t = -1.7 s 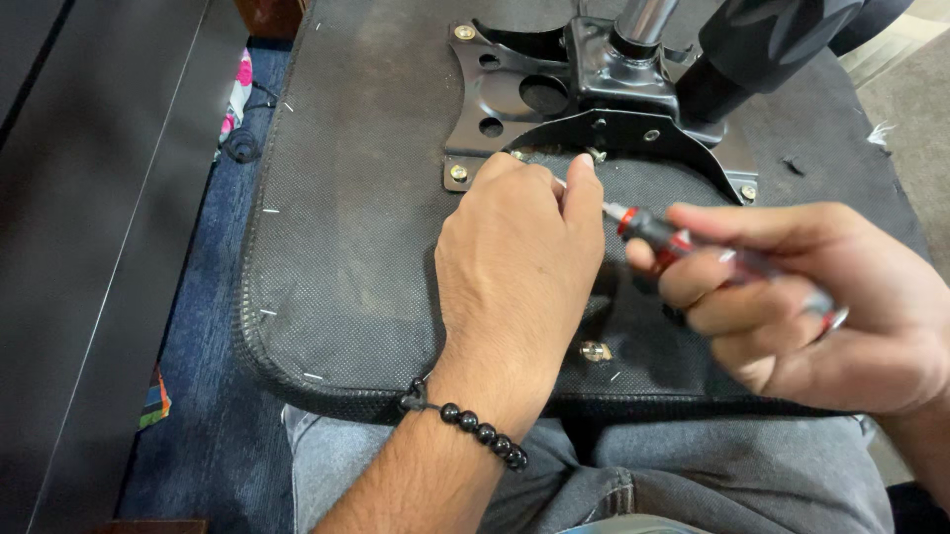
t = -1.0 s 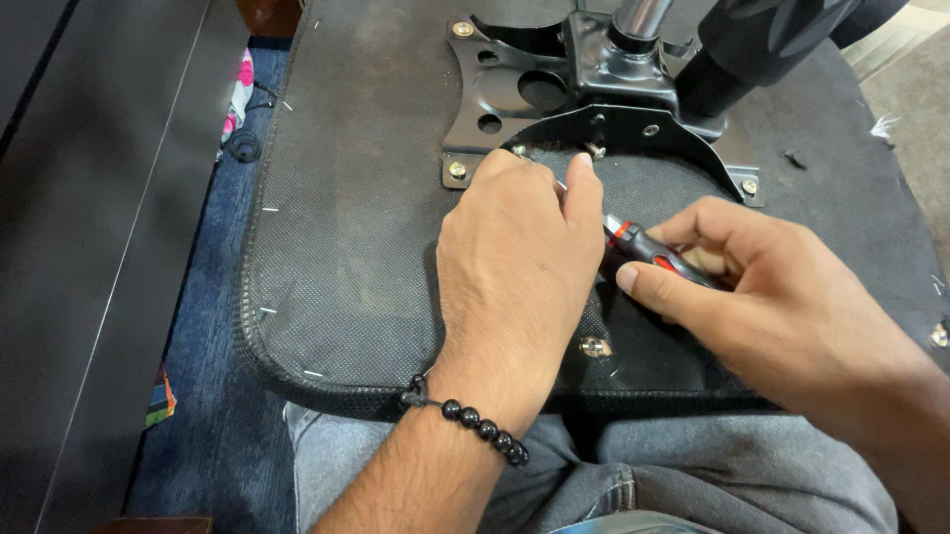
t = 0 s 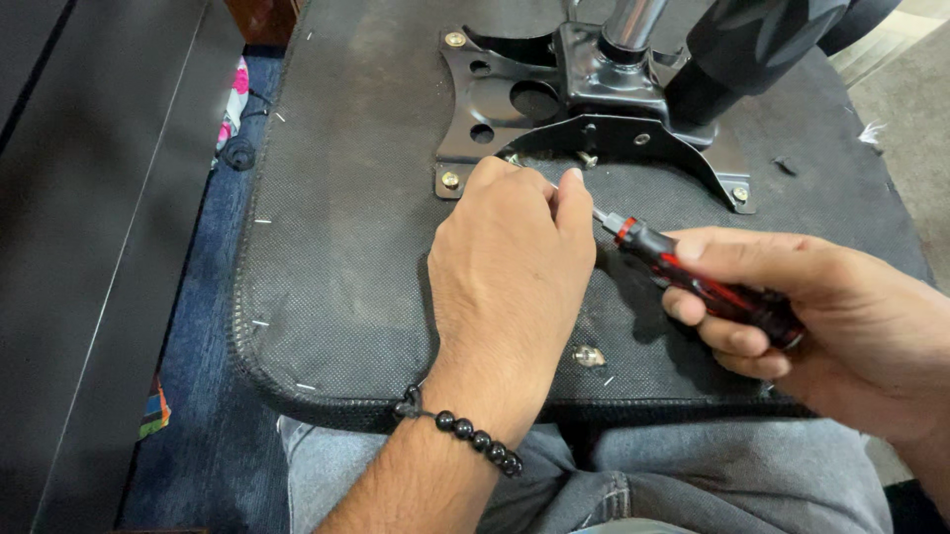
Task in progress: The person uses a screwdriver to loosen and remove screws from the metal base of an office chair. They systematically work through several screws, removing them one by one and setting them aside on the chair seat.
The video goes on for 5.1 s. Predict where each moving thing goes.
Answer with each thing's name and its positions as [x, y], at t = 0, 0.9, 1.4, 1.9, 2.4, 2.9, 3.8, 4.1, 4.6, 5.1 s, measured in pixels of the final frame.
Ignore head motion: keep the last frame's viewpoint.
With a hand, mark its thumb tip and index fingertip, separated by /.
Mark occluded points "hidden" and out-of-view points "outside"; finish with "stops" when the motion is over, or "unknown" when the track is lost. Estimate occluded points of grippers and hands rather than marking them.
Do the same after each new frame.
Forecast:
red and black screwdriver: [671, 264] [655, 251] [649, 251] [663, 280] [673, 262] [728, 275] outside outside outside outside
left hand: [577, 182]/[551, 222] [577, 169]/[545, 222] [580, 177]/[550, 229] [577, 172]/[548, 225] [584, 177]/[558, 220] [649, 165]/[616, 159] [779, 215]/[749, 200] [775, 210]/[751, 197] [785, 212]/[759, 197] [784, 223]/[761, 197]
right hand: [698, 240]/[654, 267] [705, 233]/[626, 265] [649, 279]/[646, 240] [680, 230]/[620, 279] [710, 326]/[692, 249] [792, 319]/[780, 262] outside outside outside outside

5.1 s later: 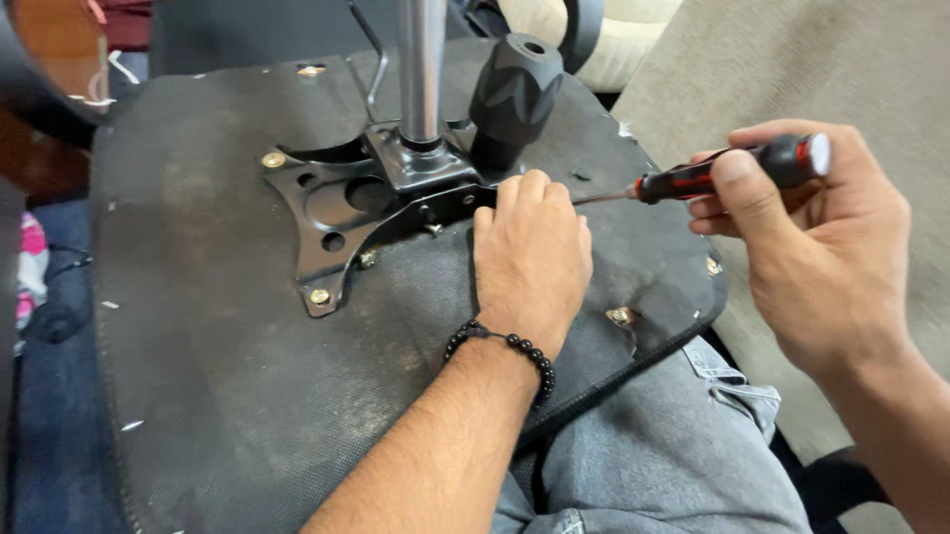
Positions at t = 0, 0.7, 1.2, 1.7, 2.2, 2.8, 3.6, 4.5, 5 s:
red and black screwdriver: [695, 179] [775, 252] [728, 274] [715, 270] [719, 265] [713, 277] [684, 242] [574, 155] [574, 155]
black chair seat with metal base: [430, 246] [425, 248] [412, 263] [410, 255] [416, 255] [411, 255] [413, 249] [414, 250] [423, 257]
left hand: [584, 226]/[561, 210] [582, 223]/[561, 208] [511, 144]/[498, 180] [329, 126]/[324, 148] [372, 128]/[323, 154] [365, 128]/[318, 152] [334, 123]/[300, 151] [315, 150]/[280, 144] [331, 181]/[282, 146]
right hand: [736, 160]/[745, 135] [794, 146]/[790, 188] [668, 206]/[663, 203] [648, 215]/[636, 197] [646, 209]/[634, 193] [645, 213]/[635, 197] [624, 169]/[613, 169] [520, 227]/[517, 168] [517, 220]/[525, 174]

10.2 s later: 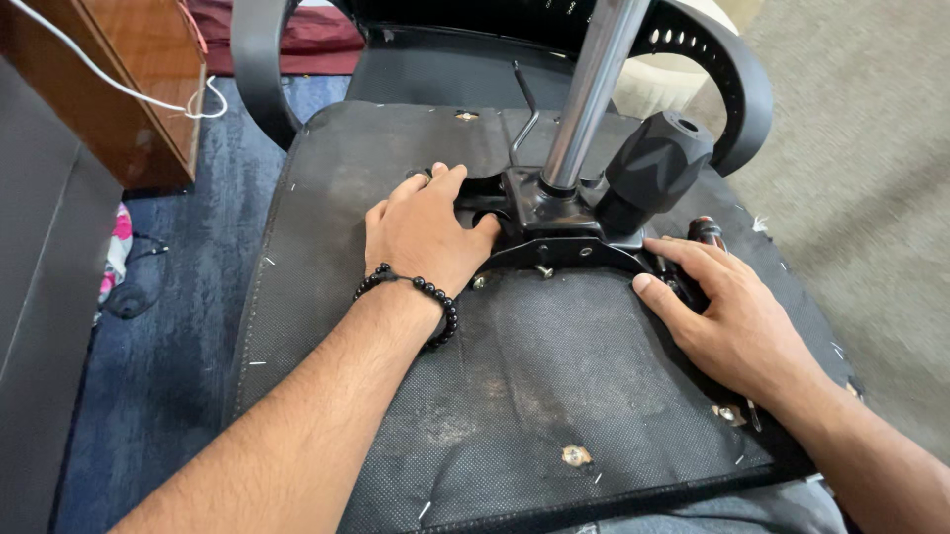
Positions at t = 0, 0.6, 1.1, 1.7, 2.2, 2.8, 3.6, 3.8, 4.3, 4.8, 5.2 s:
red and black screwdriver: [710, 237] [710, 237] [700, 273] [746, 295] [757, 275] [820, 231] [771, 194] [760, 191] [808, 182] [792, 182] [769, 193]
left hand: [493, 223]/[455, 170] [486, 211]/[454, 167] [486, 193]/[462, 190] [560, 273]/[500, 232] [546, 273]/[496, 215] [562, 285]/[500, 228] [568, 223]/[507, 218] [632, 226]/[597, 225] [721, 256]/[714, 250] [717, 263]/[690, 268] [710, 269]/[691, 269]
right hand: [644, 286]/[652, 245] [642, 282]/[652, 244] [684, 266]/[670, 234] [718, 189]/[666, 217] [798, 152]/[746, 180] [895, 151]/[890, 199] [911, 123]/[797, 190] [894, 124]/[779, 192] [901, 114]/[824, 187] [878, 108]/[824, 167] [873, 114]/[780, 149]

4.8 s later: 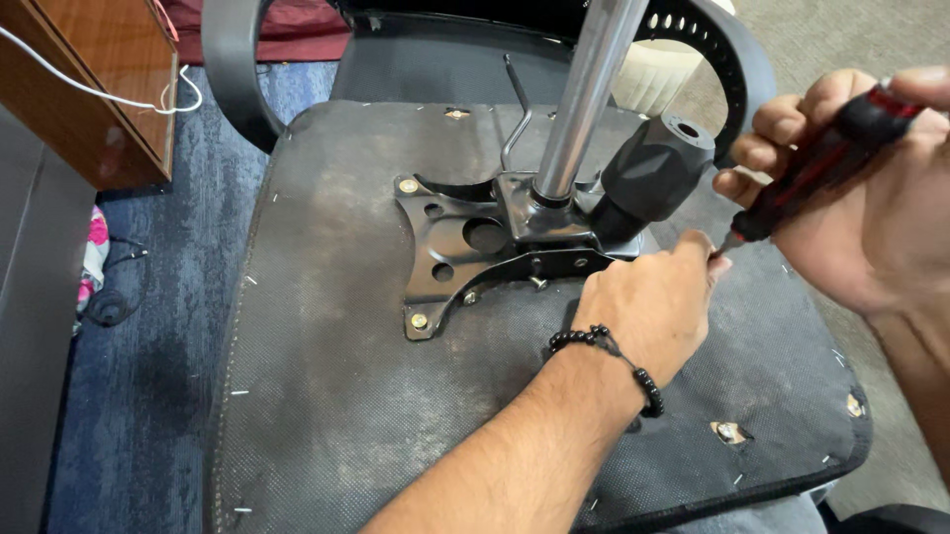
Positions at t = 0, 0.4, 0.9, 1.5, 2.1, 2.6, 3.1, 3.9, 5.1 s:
red and black screwdriver: [802, 175] [778, 188] [788, 215] [825, 184] [766, 208] [835, 253] [767, 281] [785, 294] [833, 186]
left hand: [722, 263]/[691, 266] [715, 269]/[693, 268] [704, 282]/[702, 258] [704, 283]/[698, 256] [728, 260]/[707, 265] [732, 287]/[710, 284] [721, 298]/[705, 301] [712, 298]/[697, 292] [701, 276]/[694, 276]
right hand: [903, 96]/[841, 160] [903, 103]/[796, 141] [886, 91]/[864, 162] [902, 91]/[838, 183] [814, 107]/[767, 197] [896, 109]/[831, 238] [857, 199]/[782, 255] [944, 296]/[834, 317] [913, 85]/[842, 179]

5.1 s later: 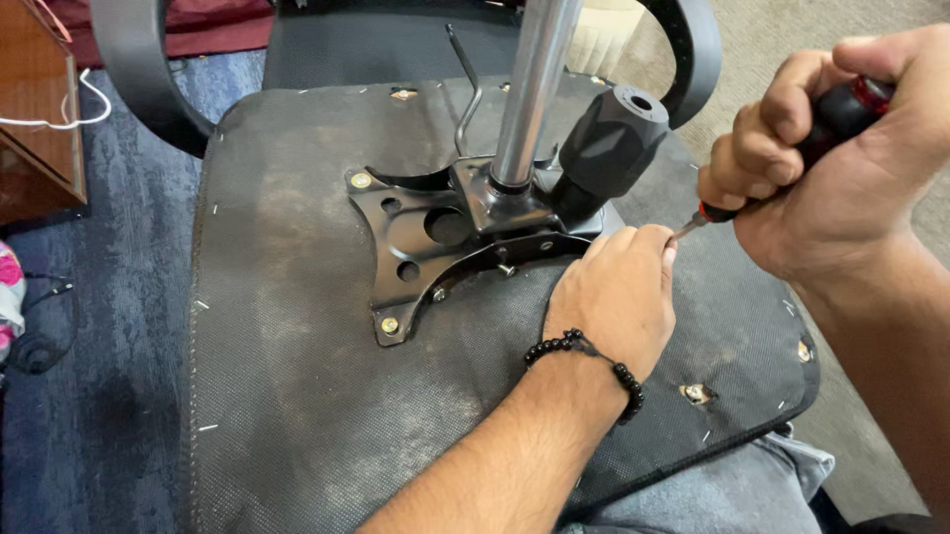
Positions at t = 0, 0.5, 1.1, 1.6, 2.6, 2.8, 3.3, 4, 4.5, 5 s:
red and black screwdriver: [794, 156] [748, 148] [783, 179] [762, 142] [770, 150] [760, 144] [777, 168] [786, 167] [775, 164] [771, 156]
left hand: [671, 250]/[663, 250] [672, 237]/[656, 249] [693, 241]/[673, 248] [684, 228]/[678, 225] [681, 234]/[667, 235] [677, 237]/[666, 238] [680, 242]/[666, 246] [687, 235]/[664, 239] [682, 236]/[671, 240] [681, 240]/[660, 246]
right hand: [868, 50]/[802, 148] [828, 28]/[767, 130] [907, 91]/[848, 138] [822, 45]/[777, 129] [861, 56]/[802, 135] [837, 51]/[786, 133] [858, 47]/[830, 148] [891, 87]/[844, 131] [846, 41]/[830, 132] [864, 36]/[808, 131]

